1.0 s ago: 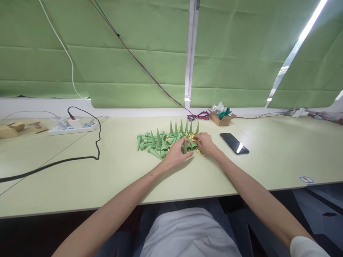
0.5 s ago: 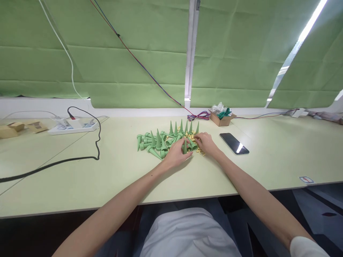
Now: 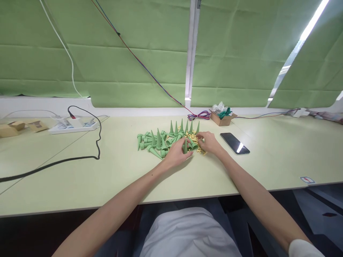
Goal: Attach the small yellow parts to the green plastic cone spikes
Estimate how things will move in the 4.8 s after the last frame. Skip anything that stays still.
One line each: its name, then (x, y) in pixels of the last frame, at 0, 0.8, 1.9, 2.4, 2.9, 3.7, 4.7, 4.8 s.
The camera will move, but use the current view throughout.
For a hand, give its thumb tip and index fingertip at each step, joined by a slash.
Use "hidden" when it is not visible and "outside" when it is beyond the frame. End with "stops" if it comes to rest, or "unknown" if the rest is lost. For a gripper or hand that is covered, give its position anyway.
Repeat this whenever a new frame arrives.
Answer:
green plastic cone spike: (185, 146) (185, 146) (185, 145) (185, 146) (188, 147) (180, 139) stops
small yellow part: (198, 138) (194, 136) (188, 138) (189, 138) (194, 134) (190, 135) (188, 138) (187, 138)
left hand: (192, 152)/(190, 146) (195, 150)/(189, 144) (194, 149)/(190, 142) (192, 150)/(190, 138) (193, 154)/(190, 155) (185, 139)/(186, 139) stops
right hand: (200, 141)/(196, 138) (195, 136)/(193, 134) (190, 141)/(185, 136) (191, 139)/(188, 136) (194, 134)/(191, 134) (192, 135)/(190, 135) (190, 137)/(187, 139) (188, 138)/(186, 138)

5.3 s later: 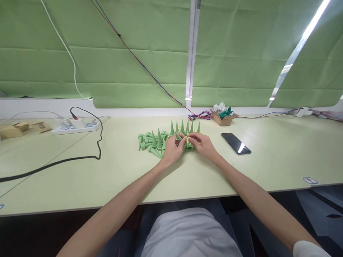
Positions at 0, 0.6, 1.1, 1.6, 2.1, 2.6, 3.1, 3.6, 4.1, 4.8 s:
green plastic cone spike: (180, 138) (181, 139) (182, 139) (180, 138) (180, 138) (180, 139) (180, 139) (183, 141) (185, 143) hidden
right hand: (189, 138)/(187, 140) (189, 137)/(191, 144) (189, 136)/(196, 147) (190, 137)/(188, 139) (189, 138)/(189, 141) (189, 138)/(189, 142) (188, 138)/(189, 143) (189, 137)/(193, 145) stops

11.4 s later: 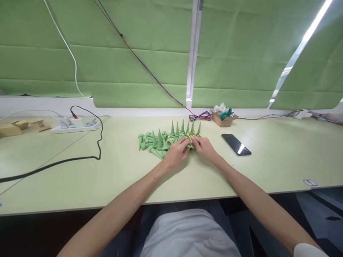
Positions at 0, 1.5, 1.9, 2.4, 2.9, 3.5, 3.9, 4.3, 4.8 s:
green plastic cone spike: (188, 146) (189, 146) (188, 144) (186, 144) (188, 144) (194, 139) (194, 140) (192, 137) (168, 129)
left hand: (188, 146)/(191, 147) (188, 146)/(192, 148) (188, 145)/(191, 146) (188, 146)/(190, 141) (184, 149)/(190, 148) (195, 152)/(197, 152) (199, 161)/(195, 166) stops
right hand: (191, 138)/(196, 146) (191, 138)/(196, 147) (192, 136)/(197, 146) (188, 143)/(190, 144) (186, 147)/(187, 148) (197, 133)/(200, 138) (197, 134)/(198, 138) (190, 136)/(192, 137) (167, 123)/(165, 123)

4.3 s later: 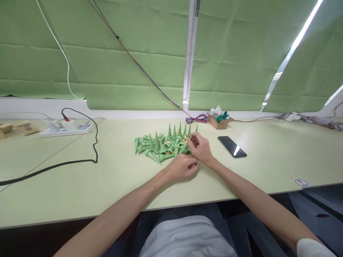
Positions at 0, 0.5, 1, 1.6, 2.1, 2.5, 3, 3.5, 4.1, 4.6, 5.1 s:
green plastic cone spike: (190, 141) (165, 132) stops
right hand: (188, 139)/(189, 140) (164, 126)/(162, 126) (167, 127)/(164, 127) (169, 128)/(165, 128) (172, 121)/(168, 122) (193, 132)/(191, 131) (190, 141)/(189, 138) (190, 144)/(189, 140) stops

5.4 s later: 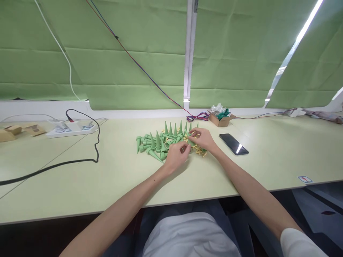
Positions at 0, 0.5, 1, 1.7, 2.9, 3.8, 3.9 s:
green plastic cone spike: (187, 137) (183, 140) (186, 142) (186, 142) (187, 142) (177, 134) (176, 135)
left hand: (190, 146)/(189, 152) (189, 142)/(185, 140) (189, 145)/(186, 143) (190, 145)/(186, 145) (191, 146)/(187, 147) (184, 137)/(179, 143) (183, 136)/(177, 142)

